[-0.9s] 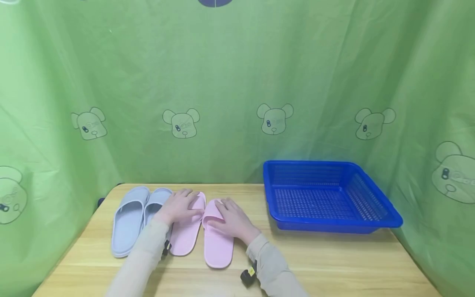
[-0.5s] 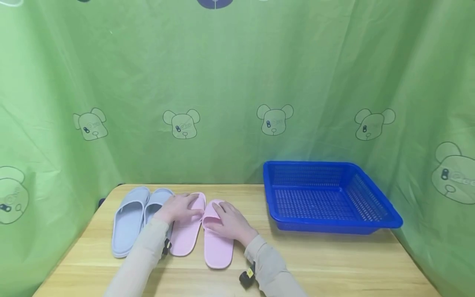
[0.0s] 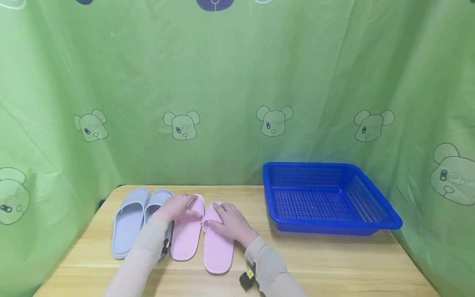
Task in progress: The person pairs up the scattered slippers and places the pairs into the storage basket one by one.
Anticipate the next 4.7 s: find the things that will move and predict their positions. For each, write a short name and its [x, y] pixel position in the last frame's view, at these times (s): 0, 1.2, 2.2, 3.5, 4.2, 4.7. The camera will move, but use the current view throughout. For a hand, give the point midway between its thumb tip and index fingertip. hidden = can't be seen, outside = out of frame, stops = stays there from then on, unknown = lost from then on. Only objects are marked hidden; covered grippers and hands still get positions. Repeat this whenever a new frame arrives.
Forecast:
pink slipper: [188, 228] [189, 224] [189, 220] [187, 215] stops
pink slipper: [218, 238] [220, 231] [223, 223] [228, 211] [231, 205] [232, 202]
left hand: [212, 205] [210, 201] [203, 195] [198, 191] stops
right hand: [223, 211] [228, 203] [232, 195] [243, 185] [247, 182] [249, 180]

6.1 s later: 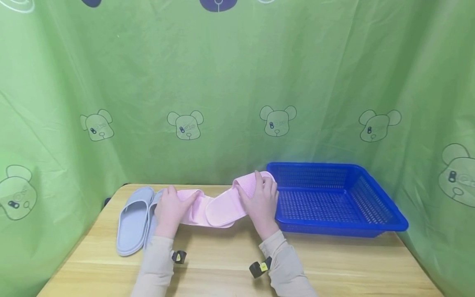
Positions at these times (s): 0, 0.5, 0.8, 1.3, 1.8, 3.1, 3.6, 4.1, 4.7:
pink slipper: [200, 210] [205, 211] [206, 212] [205, 213] [202, 211] [198, 208] [194, 206] stops
pink slipper: [239, 201] [240, 202] [241, 202] [239, 202] [236, 201] [227, 201] [220, 200] stops
right hand: [259, 178] [260, 176] [260, 176] [258, 177] [256, 179] [249, 181] [240, 187] [237, 195] [240, 198]

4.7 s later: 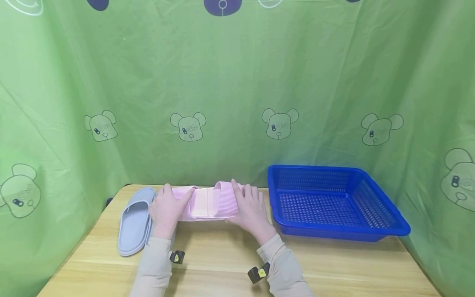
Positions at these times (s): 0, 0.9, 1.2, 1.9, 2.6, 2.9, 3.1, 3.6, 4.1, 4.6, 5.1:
pink slipper: [192, 205] [192, 205] [193, 205] [195, 206] [198, 207] [198, 207] [198, 206] [201, 200] [205, 199] stops
left hand: [196, 192] [196, 191] [196, 190] [200, 193] [202, 192] [203, 192] [204, 192] [207, 190] [213, 195] stops

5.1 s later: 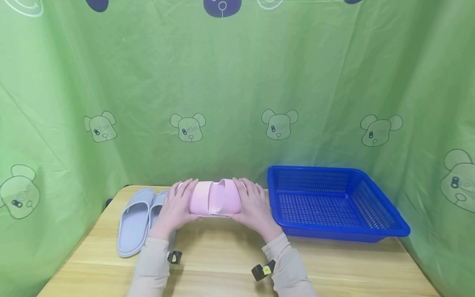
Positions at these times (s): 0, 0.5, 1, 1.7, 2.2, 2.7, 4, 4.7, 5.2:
pink slipper: [206, 200] [207, 199] [208, 199] [209, 199] [210, 199] [210, 200] [219, 194] [231, 187] [237, 185]
pink slipper: [223, 197] [223, 197] [224, 197] [224, 198] [224, 197] [224, 198] [233, 192] [246, 187] [253, 185]
left hand: [212, 198] [213, 198] [214, 199] [214, 199] [215, 199] [216, 199] [218, 195] [220, 192] [228, 195]

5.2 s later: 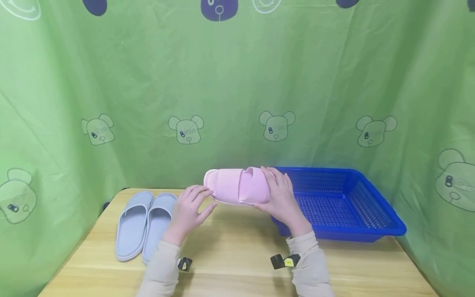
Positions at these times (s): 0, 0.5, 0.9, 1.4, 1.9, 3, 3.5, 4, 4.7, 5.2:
pink slipper: [235, 186] [241, 186] [247, 185] [253, 185] [260, 184] [278, 181] [287, 180] [294, 180] [300, 183] [303, 184]
pink slipper: [251, 186] [256, 186] [262, 185] [269, 185] [276, 184] [294, 181] [302, 180] [310, 179] [315, 181] [316, 182]
left hand: [226, 197] [237, 201] [247, 207] [259, 216] [270, 222] [289, 239] stops
right hand: [269, 186] [274, 186] [280, 186] [287, 186] [295, 185] [313, 181] [321, 180] [329, 179] [334, 181] [336, 180]

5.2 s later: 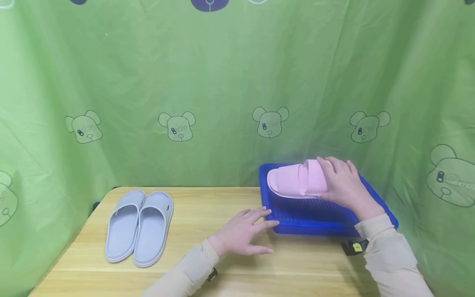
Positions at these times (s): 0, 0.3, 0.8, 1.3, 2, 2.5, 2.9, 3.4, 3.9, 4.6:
pink slipper: [297, 181] [297, 183] [297, 187] [295, 188] [294, 190] stops
pink slipper: [310, 179] [309, 181] [308, 183] [306, 185] [303, 186] stops
right hand: [329, 177] [328, 179] [325, 180] [321, 181] [316, 181] [314, 181] [313, 181] [312, 180] [309, 175] [310, 170]

